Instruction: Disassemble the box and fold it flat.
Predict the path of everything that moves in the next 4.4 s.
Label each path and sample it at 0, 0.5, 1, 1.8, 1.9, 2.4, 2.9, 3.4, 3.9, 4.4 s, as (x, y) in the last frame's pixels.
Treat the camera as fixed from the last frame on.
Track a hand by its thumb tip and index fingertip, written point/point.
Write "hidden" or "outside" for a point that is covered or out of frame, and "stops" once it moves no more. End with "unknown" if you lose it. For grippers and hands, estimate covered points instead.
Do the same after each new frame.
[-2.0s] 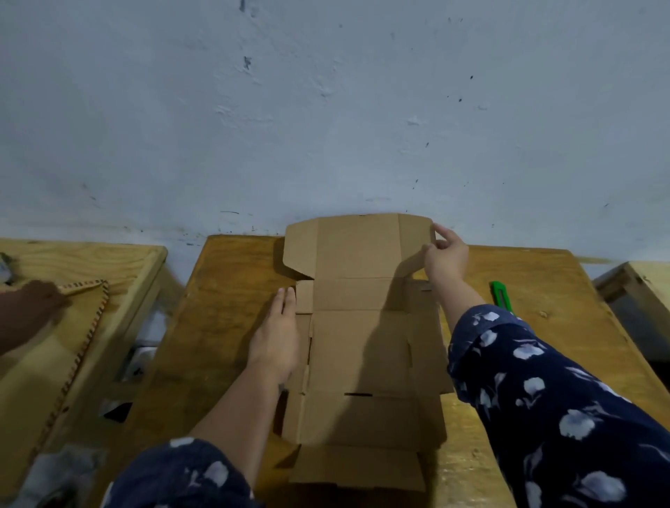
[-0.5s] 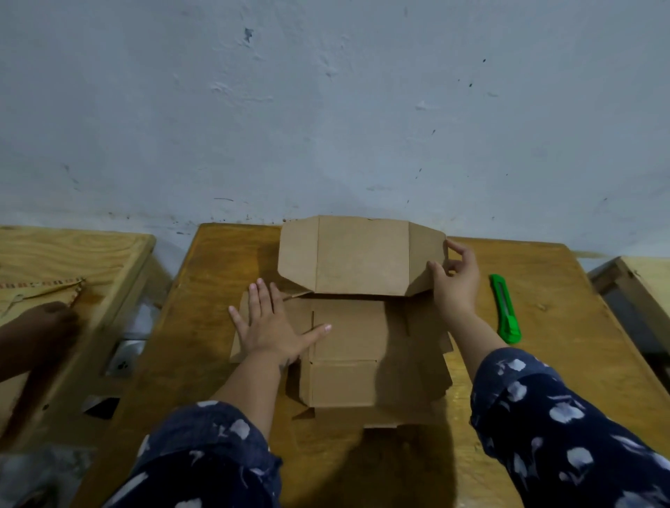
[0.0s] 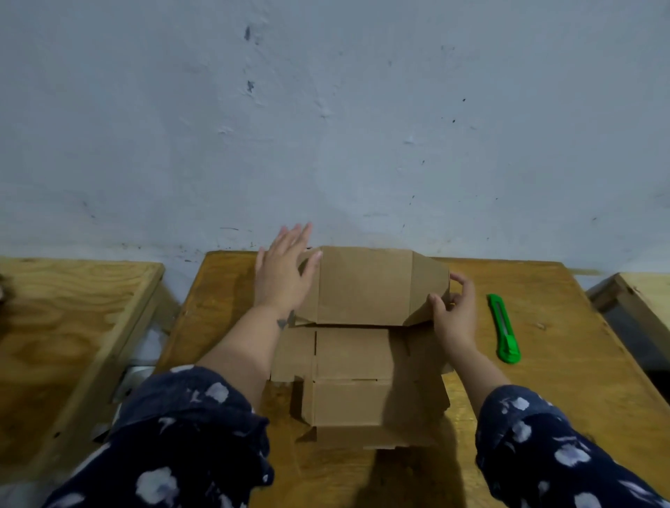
brown cardboard box: (358, 337) (362, 348) (349, 364) (356, 369) (356, 370) (357, 352) (343, 355) stops
left hand: (318, 248)/(307, 220) (324, 274)/(330, 262) (335, 335)/(325, 318) (329, 382)/(326, 340) (322, 370)/(325, 338) (334, 366)/(329, 325) (336, 365)/(331, 326) (336, 363)/(330, 326) (271, 351)/(234, 322) (285, 338)/(280, 316)
right hand: (434, 294)/(451, 274) (417, 275)/(417, 269) (433, 371)/(424, 361) (420, 423)/(423, 382) (415, 411)/(424, 369) (445, 365)/(467, 340) (370, 363)/(391, 322) (359, 370)/(380, 328) stops

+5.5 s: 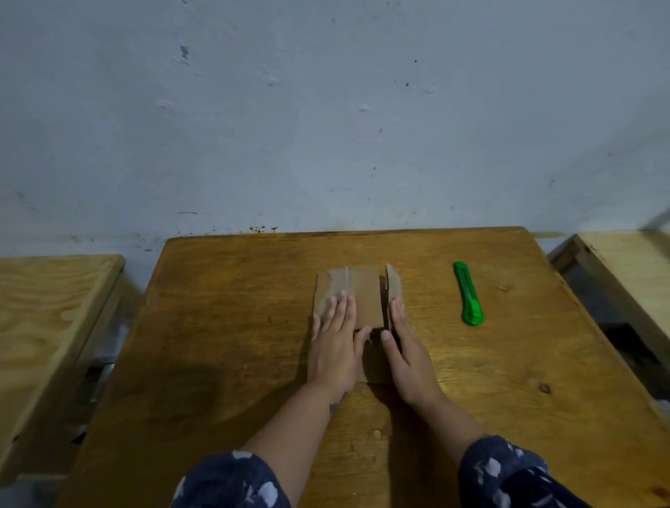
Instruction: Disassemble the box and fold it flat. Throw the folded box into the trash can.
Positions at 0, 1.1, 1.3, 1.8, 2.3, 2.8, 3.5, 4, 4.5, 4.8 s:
brown cardboard box: (359, 323) (358, 322) (360, 320) (358, 322) (356, 323) (356, 323) (363, 367) (541, 460) outside outside
left hand: (369, 320)/(351, 290) (365, 330)/(355, 309) (366, 315)/(355, 289) (349, 295)/(342, 269) (348, 297)/(342, 271) (350, 296)/(342, 269) (350, 333)/(331, 309) (532, 418)/(502, 367) outside outside
right hand: (383, 330)/(393, 299) (369, 307)/(370, 278) (370, 307)/(369, 277) (367, 306)/(369, 277) (365, 309)/(369, 281) (364, 303)/(367, 276) (385, 346)/(393, 318) (594, 460)/(584, 398) outside outside

